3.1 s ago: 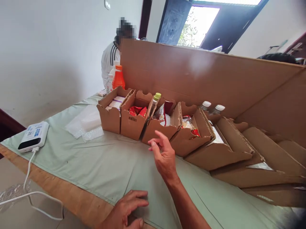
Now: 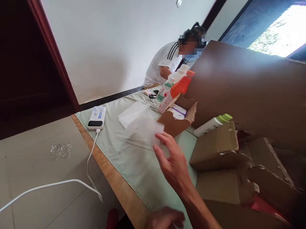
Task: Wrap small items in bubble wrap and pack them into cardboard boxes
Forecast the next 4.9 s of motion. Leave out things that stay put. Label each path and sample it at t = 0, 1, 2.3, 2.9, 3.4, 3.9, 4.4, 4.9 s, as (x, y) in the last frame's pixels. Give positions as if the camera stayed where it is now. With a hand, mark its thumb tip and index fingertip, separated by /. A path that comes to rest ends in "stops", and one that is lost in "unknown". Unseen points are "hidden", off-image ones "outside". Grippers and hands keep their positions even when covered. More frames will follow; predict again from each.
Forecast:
bubble wrap sheet: (143, 132) outside (179, 220) (182, 222) outside (189, 213) (187, 210) (182, 204)
left hand: outside/(187, 219) outside (197, 159)/(198, 144) outside outside (169, 219)/(171, 202) outside/(177, 217) (168, 222)/(176, 213)
right hand: (155, 144)/(153, 134) outside unknown

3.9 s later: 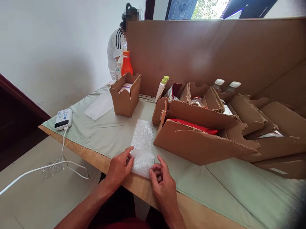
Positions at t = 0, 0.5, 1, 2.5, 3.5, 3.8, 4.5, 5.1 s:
cardboard box with red snack packets: (201, 135) (201, 135) (201, 135) (201, 135) (201, 135) (201, 135) (195, 147) (197, 147)
bubble wrap sheet: (143, 148) (140, 146) (138, 145) (141, 156) (142, 209) (151, 194) (241, 122) (171, 132)
left hand: (131, 158)/(134, 149) (129, 165)/(131, 151) (129, 159)/(134, 151) (132, 161)/(132, 150) (137, 211)/(143, 186) (143, 197)/(154, 185) (170, 136)/(178, 136) (165, 141)/(177, 139)
right hand: (153, 170)/(156, 157) (150, 174)/(141, 167) (152, 171)/(148, 162) (146, 172)/(142, 162) (147, 221)/(142, 205) (155, 203)/(151, 186) (262, 128)/(259, 116) (177, 131)/(169, 135)

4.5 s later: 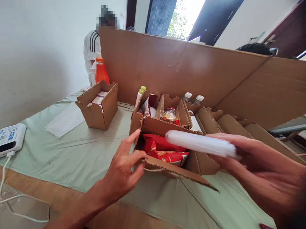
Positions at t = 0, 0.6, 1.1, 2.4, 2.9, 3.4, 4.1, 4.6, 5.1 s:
cardboard box with red snack packets: (170, 156) (170, 158) (170, 150) (122, 155) (128, 143) (116, 132) (116, 111) (115, 108) (115, 108)
bubble wrap sheet: (201, 144) (144, 149) (146, 143) (104, 134) (116, 124) (115, 116) (122, 99) stops
left hand: (139, 158)/(147, 158) (136, 164)/(147, 161) (137, 164)/(125, 137) (92, 146)/(90, 133) unknown
right hand: (217, 154)/(214, 139) (150, 147)/(142, 152) (211, 184)/(214, 168) (144, 196)/(147, 177) (131, 175)/(132, 174) (119, 162)/(124, 164) (121, 130)/(124, 134) (113, 138)/(114, 130) (115, 137)/(117, 132)

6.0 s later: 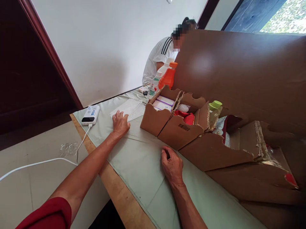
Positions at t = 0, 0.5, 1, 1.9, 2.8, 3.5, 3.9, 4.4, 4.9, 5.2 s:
cardboard box with white and purple packs: (160, 111) (160, 111) (160, 111) (150, 119) (194, 179) (233, 199) stops
bubble wrap sheet: (127, 111) (127, 111) (123, 117) (112, 121) (138, 149) (153, 173) (170, 209) outside outside (169, 219)
left hand: (128, 123)/(130, 117) (129, 121)/(127, 116) (115, 128)/(117, 130) (108, 131)/(110, 132) (147, 156)/(145, 157) (146, 177)/(145, 178) (147, 211)/(152, 198) (143, 189)/(143, 190) (151, 193)/(159, 190) (150, 194)/(154, 194)
right hand: (164, 150)/(161, 148) (164, 150)/(161, 147) (164, 151)/(160, 149) (147, 126)/(146, 129) outside/(215, 221) outside outside/(179, 218) outside outside outside/(171, 215)

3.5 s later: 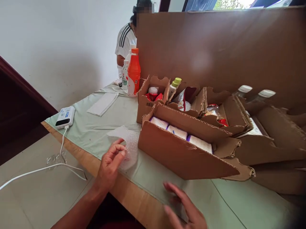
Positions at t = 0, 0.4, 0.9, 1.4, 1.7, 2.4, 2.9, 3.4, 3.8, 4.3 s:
bubble wrap sheet: (125, 145) (142, 166) (159, 187) (156, 179) (148, 176) (152, 185) (157, 189) (265, 148) (203, 136) (193, 138)
left hand: (123, 151)/(124, 153) (127, 175)/(130, 165) (124, 162)/(125, 163) (131, 163)/(138, 159) (135, 166)/(139, 166) (124, 166)/(125, 168) (123, 177)/(127, 160) (146, 138)/(158, 122) (153, 116)/(151, 123) (156, 118)/(154, 124)
right hand: (166, 206)/(165, 184) (160, 181)/(154, 172) (191, 199)/(185, 194) (185, 196)/(181, 187) (157, 184)/(153, 175) (182, 199)/(182, 198) (188, 214)/(187, 196) unknown

